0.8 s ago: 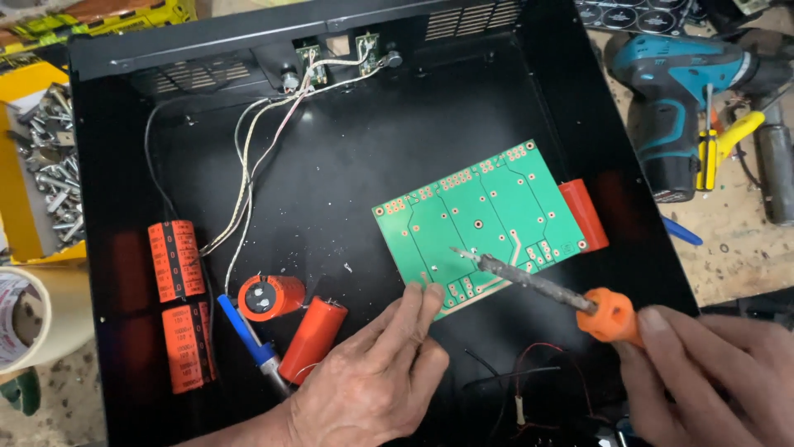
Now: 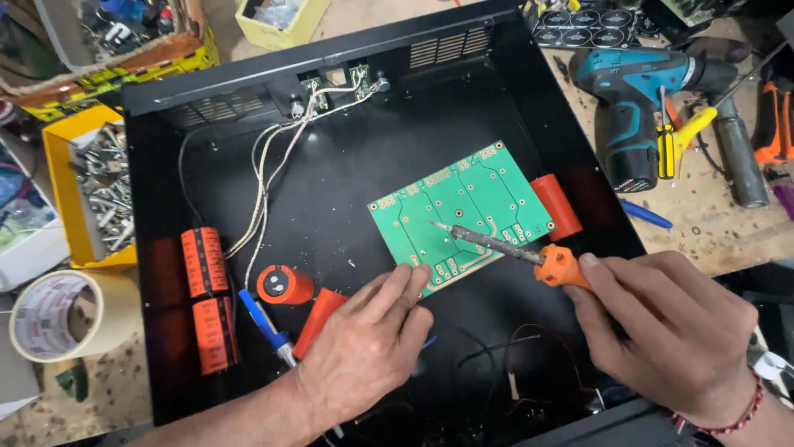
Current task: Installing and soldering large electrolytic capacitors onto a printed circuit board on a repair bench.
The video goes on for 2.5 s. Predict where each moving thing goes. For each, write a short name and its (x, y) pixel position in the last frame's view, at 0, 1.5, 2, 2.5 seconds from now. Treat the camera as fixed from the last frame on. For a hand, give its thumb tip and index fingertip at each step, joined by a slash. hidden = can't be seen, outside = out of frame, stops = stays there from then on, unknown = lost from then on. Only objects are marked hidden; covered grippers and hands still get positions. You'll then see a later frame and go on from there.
orange-handled soldering iron: (557, 266) (531, 299) stops
left hand: (411, 308)/(407, 327) (362, 271)/(376, 273) stops
right hand: (575, 283)/(588, 273) (551, 318)/(554, 298) (542, 316)/(546, 295) (542, 317)/(546, 291)

